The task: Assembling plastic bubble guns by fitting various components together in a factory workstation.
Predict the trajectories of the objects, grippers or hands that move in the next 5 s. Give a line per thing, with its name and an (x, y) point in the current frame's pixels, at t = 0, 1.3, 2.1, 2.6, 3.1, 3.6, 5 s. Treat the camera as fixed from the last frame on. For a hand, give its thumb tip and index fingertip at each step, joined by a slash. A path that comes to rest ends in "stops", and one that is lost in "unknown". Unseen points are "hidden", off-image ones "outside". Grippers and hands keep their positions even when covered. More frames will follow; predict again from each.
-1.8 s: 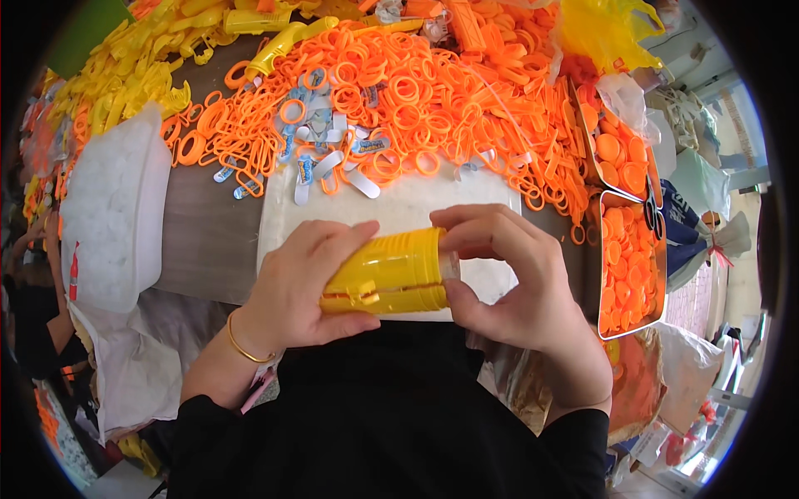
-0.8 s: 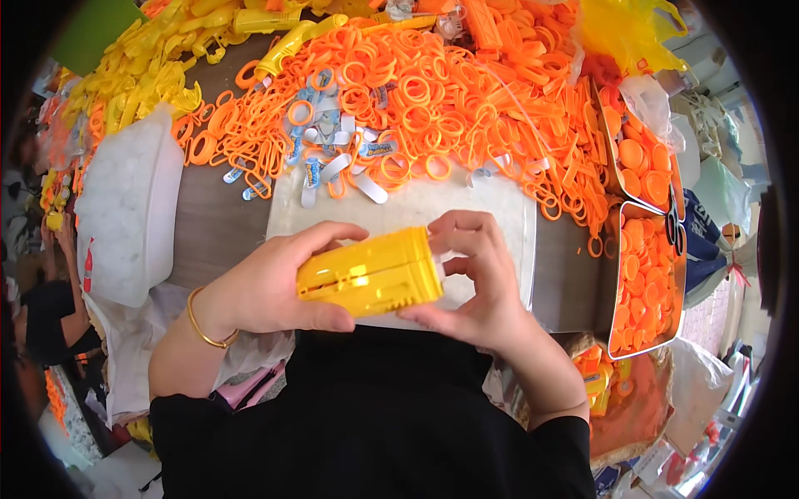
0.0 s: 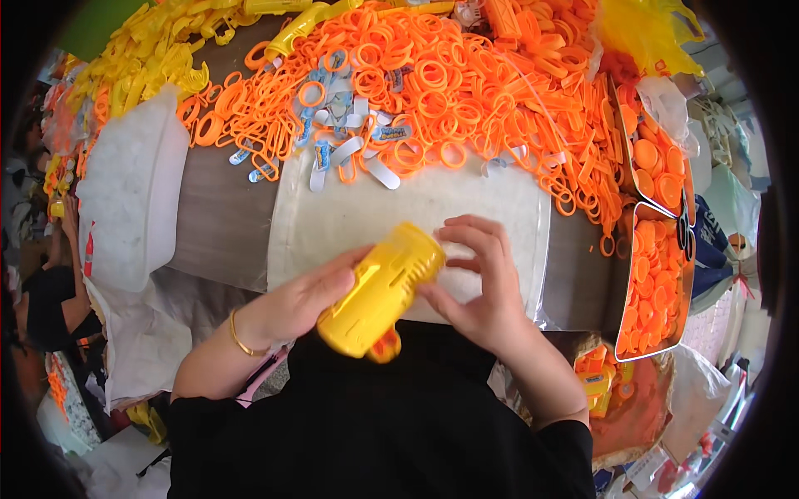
yellow bubble gun body: (378, 293) (347, 292) (333, 306) (328, 282) (324, 229) (352, 242) (354, 324)
left hand: (355, 275)/(389, 254) (345, 312)/(346, 253) (336, 308)/(321, 267) (327, 319)/(315, 237) (326, 265)/(334, 184) (352, 290)/(366, 197) (356, 320)/(343, 301)
right hand: (416, 292)/(444, 236) (401, 290)/(391, 270) (382, 304)/(384, 289) (385, 291)/(372, 268) (378, 248)/(363, 222) (387, 265)/(378, 225) (374, 397)/(384, 297)

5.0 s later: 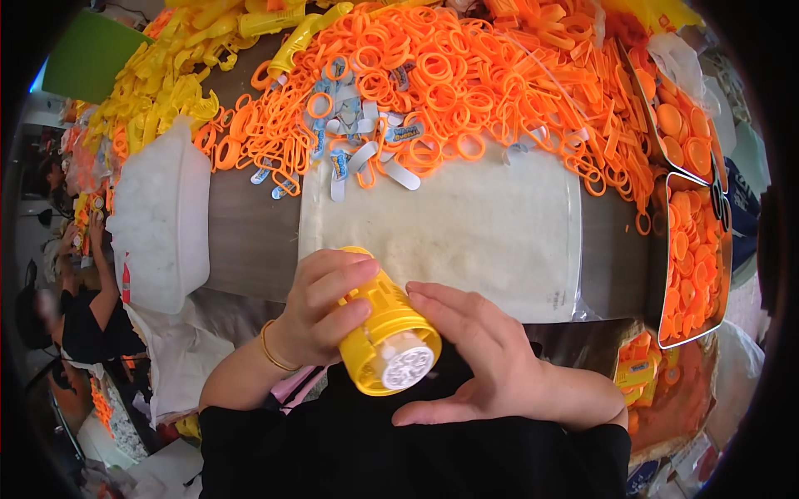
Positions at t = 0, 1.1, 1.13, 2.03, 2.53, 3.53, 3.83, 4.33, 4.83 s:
yellow bubble gun body: (382, 329) (397, 286) (400, 282) (392, 289) (426, 321) (330, 248) (357, 280) (389, 310) (368, 317)
left hand: (387, 324)/(367, 307) (401, 324)/(409, 249) (401, 323)/(406, 243) (369, 340)/(385, 265) (400, 361)/(386, 284) (310, 307)/(336, 223) (356, 331)/(348, 251) (376, 358)/(383, 271) (378, 368)/(373, 264)
right hand: (406, 401)/(408, 301) (406, 328)/(433, 249) (408, 328)/(436, 247) (434, 331)/(454, 279) (457, 355)/(473, 271) (407, 354)/(403, 278) (439, 357)/(442, 262) (424, 335)/(421, 305) (409, 335)/(413, 330)

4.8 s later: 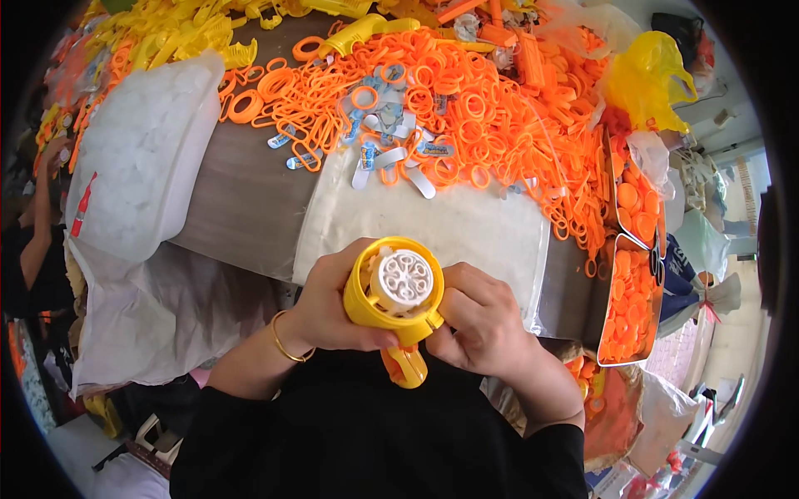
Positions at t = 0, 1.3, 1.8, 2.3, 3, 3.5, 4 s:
yellow bubble gun body: (392, 297) (426, 297) (339, 271) (351, 227) (366, 196) (412, 283) (417, 293)
wide orange nozzle ring: hidden hidden hidden hidden (487, 223) (446, 262) (452, 261)
left hand: (397, 346)/(404, 249) (403, 349)/(393, 263) (338, 323)/(349, 228) (328, 218)/(344, 164) (341, 177)/(354, 148) (429, 322)/(425, 240) (444, 299)/(449, 221)
right hand: (425, 318)/(437, 311) (469, 315)/(468, 246) (412, 370)/(405, 291) (485, 212)/(490, 195) (509, 203)/(505, 175) (459, 306)/(454, 226) (439, 320)/(449, 245)

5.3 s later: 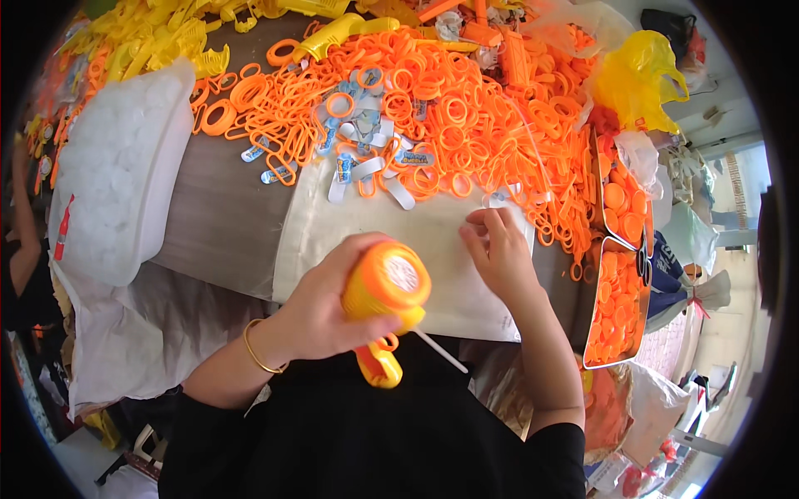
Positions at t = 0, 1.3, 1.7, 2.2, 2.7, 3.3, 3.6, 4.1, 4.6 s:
yellow bubble gun body: (377, 303) (353, 263) (347, 251) (381, 270) (355, 273) (416, 279) stops
wide orange nozzle ring: (397, 274) (361, 217) (353, 200) (392, 230) (332, 213) (363, 236) (374, 233) stops
thin orange ring: hidden (421, 300) (420, 295) (407, 277) (363, 240) hidden hidden hidden hidden
small orange end cap: hidden hidden hidden hidden hidden hidden hidden (605, 298) (571, 293)
left hand: (401, 332)/(393, 238) (388, 281)/(361, 192) (385, 263)/(351, 175) (418, 301)/(389, 205) (372, 285)/(312, 200) (440, 317)/(443, 267) (450, 317)/(451, 267) (447, 321)/(450, 270) (450, 316)/(457, 269)
right hand: (453, 231)/(463, 218) (424, 293)/(422, 277) (423, 293)/(424, 276) (411, 280)/(418, 251) (402, 352)/(400, 291) (606, 296)/(609, 285) (612, 293)/(617, 281) (602, 303)/(605, 287) (620, 286)/(621, 280)

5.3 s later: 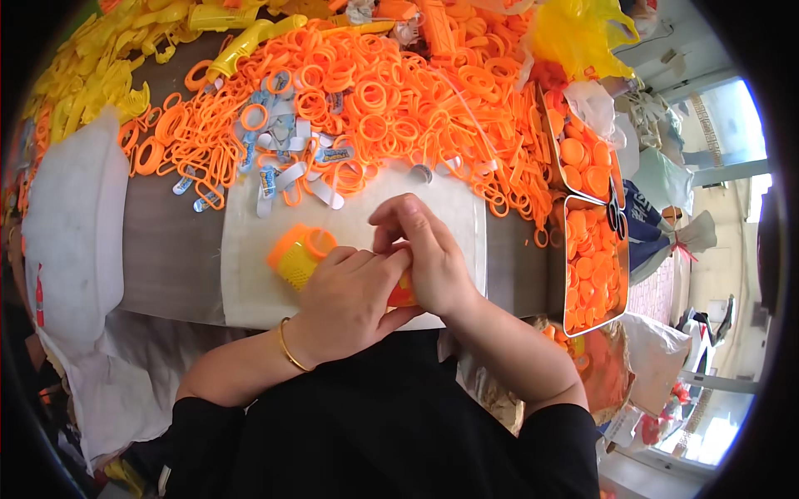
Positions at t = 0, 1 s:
yellow bubble gun body: (318, 269) (378, 277)
small orange end cap: (404, 269) (439, 249)
left hand: (416, 310)/(412, 252) (384, 320)/(381, 238)
right hand: (412, 203)/(374, 219) (561, 164)/(562, 167)

